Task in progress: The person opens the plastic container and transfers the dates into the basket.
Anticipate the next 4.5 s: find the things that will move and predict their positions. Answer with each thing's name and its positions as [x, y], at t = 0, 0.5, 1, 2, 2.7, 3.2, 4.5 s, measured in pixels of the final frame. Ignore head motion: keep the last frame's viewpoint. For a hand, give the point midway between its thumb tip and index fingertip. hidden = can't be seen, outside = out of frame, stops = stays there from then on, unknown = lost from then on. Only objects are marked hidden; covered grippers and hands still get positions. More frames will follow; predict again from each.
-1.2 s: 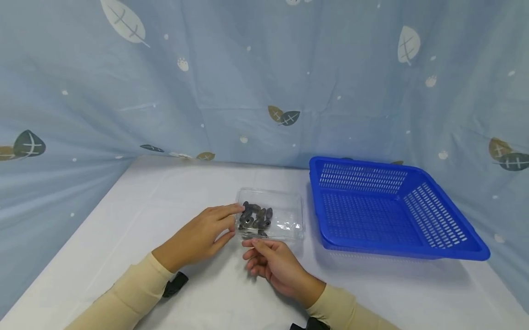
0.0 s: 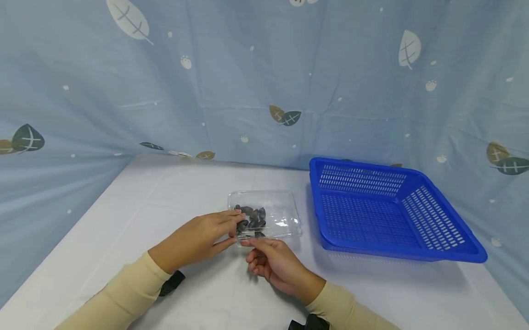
left hand: [229, 243] [231, 236] [236, 231] [233, 239] [232, 238] [231, 234] [217, 241]
right hand: [242, 244] [241, 245] [241, 245] [242, 246] [242, 245] [240, 249] [276, 262]

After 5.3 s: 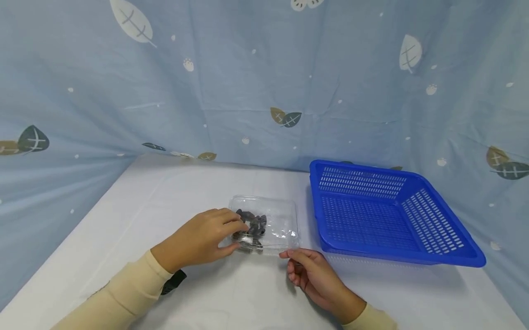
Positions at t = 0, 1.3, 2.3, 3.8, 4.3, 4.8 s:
left hand: [239, 240] [243, 179] [231, 189] [228, 210] [234, 221] [233, 224]
right hand: [281, 256] [281, 260] [281, 263] [246, 237] [239, 237] [237, 246]

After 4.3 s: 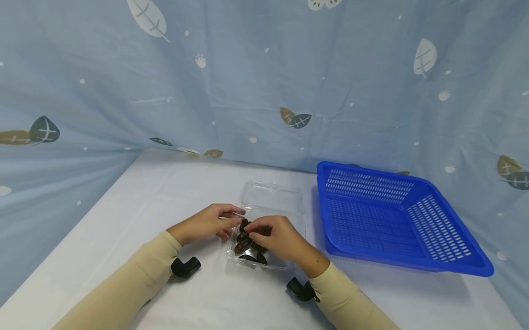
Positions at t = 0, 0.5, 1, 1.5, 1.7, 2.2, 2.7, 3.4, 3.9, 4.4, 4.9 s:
dark brown date: [242, 246] [242, 246] [244, 249] [244, 243] [251, 231] [328, 199] [344, 206] [343, 223] [345, 226] stops
right hand: [245, 235] [243, 245] [242, 251] [247, 243] [257, 231] [334, 201] [349, 209] [348, 226] [346, 216] [306, 212] [264, 220]

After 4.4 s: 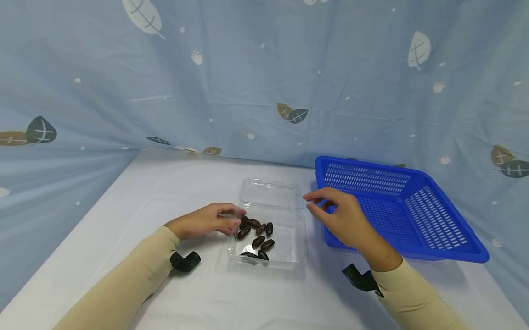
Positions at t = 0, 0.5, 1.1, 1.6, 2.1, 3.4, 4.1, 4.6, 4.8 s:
dark brown date: [243, 233] [243, 233] [243, 233] [244, 236] [245, 239] [307, 195] [360, 200] [358, 211] [357, 214]
right hand: [305, 206] [264, 215] [244, 232] [244, 237] [244, 243] [310, 200] [363, 205] [362, 213] [363, 218]

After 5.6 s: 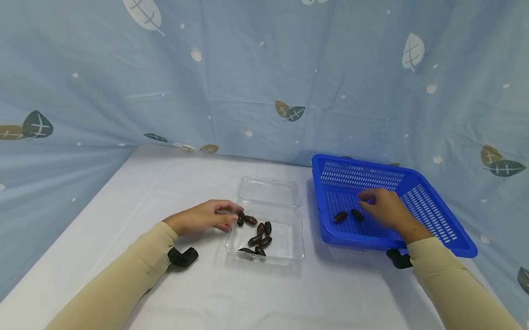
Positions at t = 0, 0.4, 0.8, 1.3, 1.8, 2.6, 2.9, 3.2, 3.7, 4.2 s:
right hand: [358, 202] [320, 192] [271, 209] [250, 215] [250, 220] [248, 227] stops

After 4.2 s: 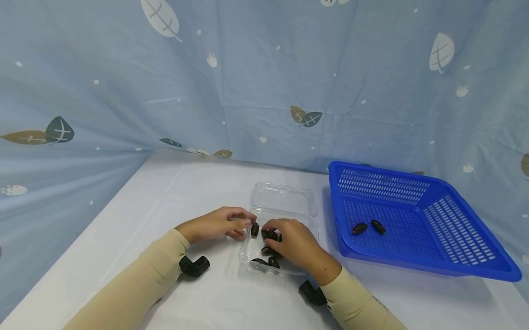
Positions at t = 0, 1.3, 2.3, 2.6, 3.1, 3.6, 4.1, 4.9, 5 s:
dark brown date: [268, 234] [263, 232] [380, 203] [381, 213] [373, 221] [373, 227] [374, 229] stops
right hand: [261, 238] [264, 231] [385, 205] [385, 215] [376, 223] [375, 226] [355, 202] [271, 224] [266, 224]

